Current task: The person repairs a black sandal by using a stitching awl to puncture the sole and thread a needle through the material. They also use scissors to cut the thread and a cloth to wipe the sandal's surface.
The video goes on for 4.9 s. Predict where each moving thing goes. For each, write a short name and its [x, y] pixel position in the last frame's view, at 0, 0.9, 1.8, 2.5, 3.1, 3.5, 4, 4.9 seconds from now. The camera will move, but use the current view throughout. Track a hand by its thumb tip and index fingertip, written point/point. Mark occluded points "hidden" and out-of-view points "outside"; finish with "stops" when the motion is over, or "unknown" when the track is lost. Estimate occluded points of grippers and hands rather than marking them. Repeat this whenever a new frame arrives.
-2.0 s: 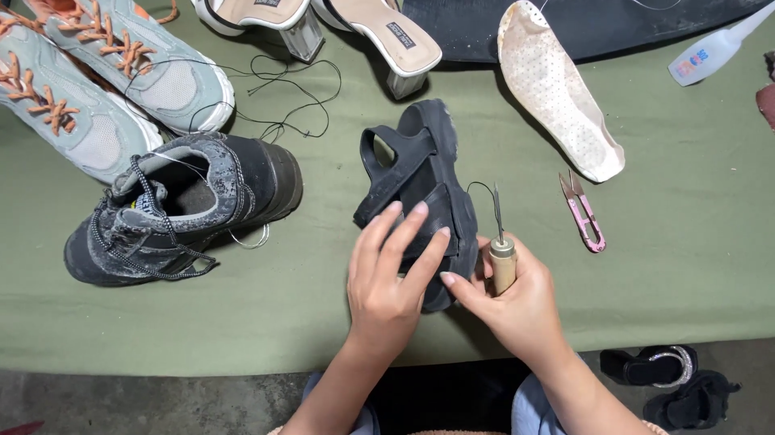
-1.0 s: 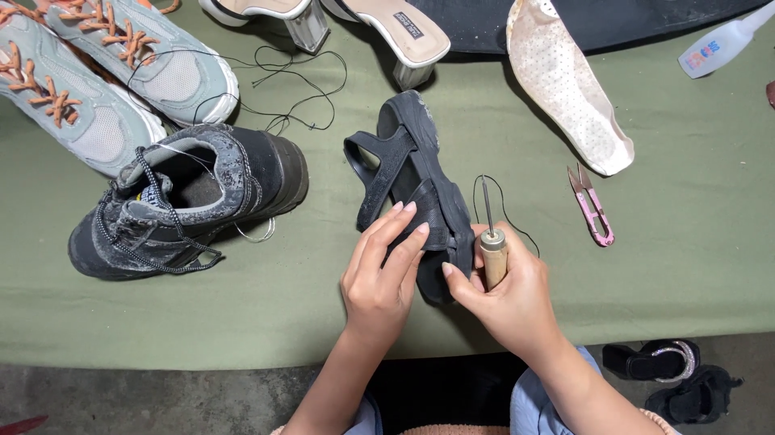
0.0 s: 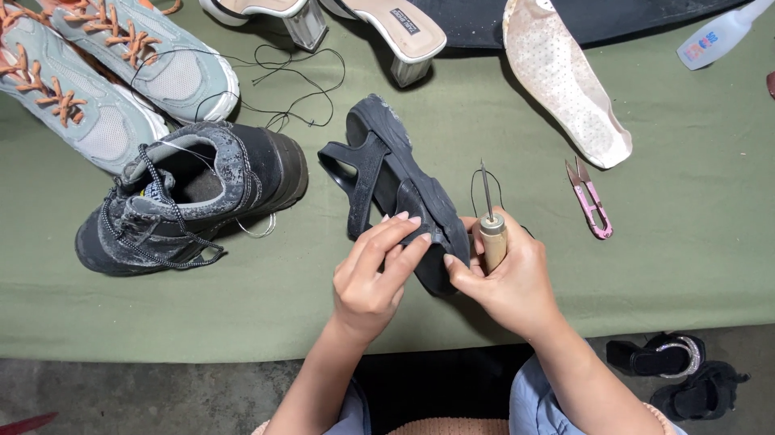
black sandal: [400, 193] [397, 192] [384, 221] [418, 232] [413, 206] [399, 191] [393, 186] [399, 184]
wooden-handled stitching awl: [493, 231] [495, 245] [458, 273] [506, 312] [548, 230] [526, 207] [514, 205] [516, 200]
left hand: [400, 241]/[433, 237] [399, 243]/[432, 239] [347, 258]/[357, 232] [411, 279]/[409, 241] [474, 231]/[449, 212] [461, 217]/[451, 201] [444, 219]/[462, 204] [457, 211]/[467, 198]
right hand: [447, 257]/[478, 253] [438, 260]/[477, 264] [460, 282]/[451, 279] [498, 318]/[491, 303] [497, 242]/[543, 210] [474, 220]/[496, 185] [480, 207]/[488, 178] [480, 205]/[489, 175]

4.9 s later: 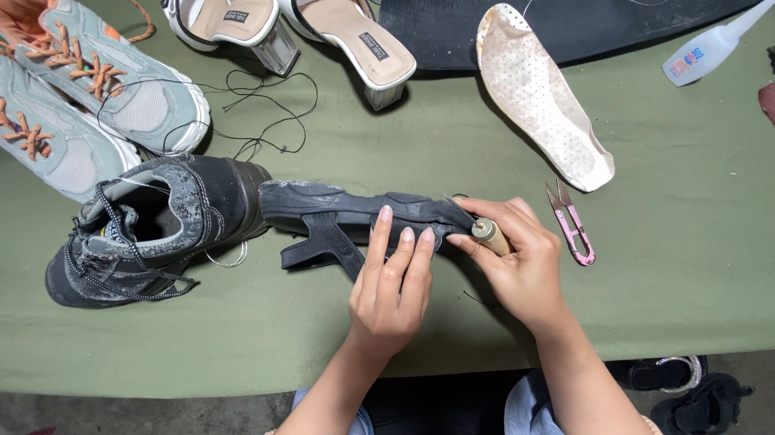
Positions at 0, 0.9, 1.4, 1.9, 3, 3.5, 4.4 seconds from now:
black sandal: [363, 217] [361, 221] [366, 228] [357, 226] stops
wooden-handled stitching awl: [487, 232] [540, 291] [483, 272] [469, 263] [536, 276] [466, 269] [462, 263]
left hand: [422, 247]/[432, 234] [431, 257]/[420, 235] [425, 267]/[416, 242] [426, 270]/[418, 249] [422, 274]/[416, 254] [420, 273]/[413, 258] [409, 274]/[413, 268]
right hand: [451, 236]/[458, 206] [527, 289]/[526, 255] [481, 287]/[473, 261] [478, 277]/[470, 259] [534, 285]/[528, 263] [483, 285]/[469, 271] [486, 285]/[473, 268]

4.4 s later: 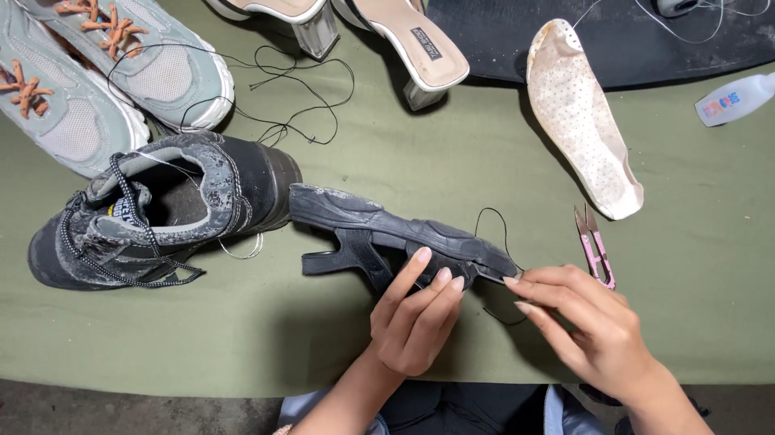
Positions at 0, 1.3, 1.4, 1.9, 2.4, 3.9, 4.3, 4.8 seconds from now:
black sandal: [397, 237] [382, 229] [386, 232] [390, 232] [390, 245] [414, 257] [421, 268] [433, 309]
wooden-handled stitching awl: [501, 280] [514, 294] [515, 296] [513, 298] [490, 274] [504, 295] [502, 300] [524, 307]
left hand: [453, 288]/[458, 282] [448, 283]/[460, 274] [449, 284]/[460, 276] [448, 285]/[461, 277] [451, 286]/[456, 284] [442, 276]/[462, 275] [441, 277]/[460, 278] [485, 360]/[498, 348]
right hand: [525, 306]/[514, 287] [514, 308]/[494, 291] [514, 307]/[497, 294] [506, 307]/[491, 297] [557, 303]/[507, 274] [514, 303]/[498, 290] [510, 303]/[496, 293] [515, 318]/[518, 297]

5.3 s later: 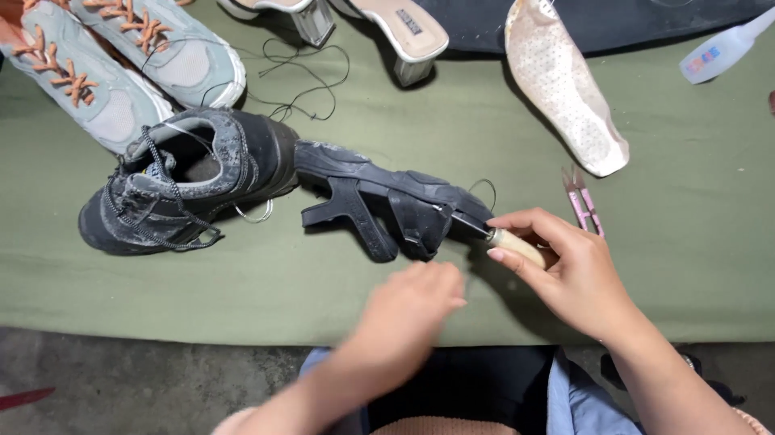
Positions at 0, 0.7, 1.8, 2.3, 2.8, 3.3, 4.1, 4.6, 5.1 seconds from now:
black sandal: [390, 198] [390, 198] [390, 198] [390, 198] [390, 198] [390, 198] [383, 207] [376, 207] [376, 207]
wooden-handled stitching awl: [504, 240] [487, 249] [484, 254] [483, 259] [486, 254] [489, 254] [482, 262] [490, 257] [486, 269]
short black thread: [492, 191] [431, 192] [432, 247] [429, 253] [398, 176] [439, 219] [401, 211] [415, 204] [432, 215]
left hand: [462, 296]/[448, 296] [392, 200]/[389, 178] [397, 213]/[386, 209] [401, 226]/[391, 209] [398, 215]/[384, 214] [429, 201]/[419, 194] [429, 239]/[418, 236] [372, 186]/[383, 182] [469, 87]/[461, 69]
right hand: [493, 255]/[494, 232] [482, 252]/[480, 234] [469, 275]/[484, 237] [477, 277]/[483, 243] [489, 265]/[490, 241] [489, 267]/[489, 241] [481, 269]/[481, 247] [487, 276]/[497, 240] [524, 246]/[534, 207]

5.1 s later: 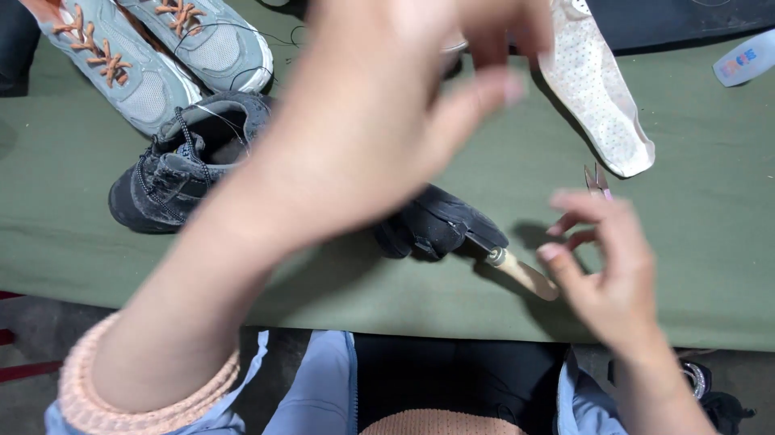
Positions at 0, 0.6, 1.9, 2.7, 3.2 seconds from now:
short black thread: [447, 207] [459, 220] [463, 231] [396, 287] [340, 289]
left hand: [506, 78]/[500, 59] [429, 222]/[429, 223] [424, 226]/[436, 226] [381, 322]/[387, 315] [457, 255]/[440, 250]
right hand: [543, 243]/[555, 204] [488, 207]/[488, 213] [491, 224]/[500, 238] [429, 347]/[422, 321] [505, 270]/[515, 251]

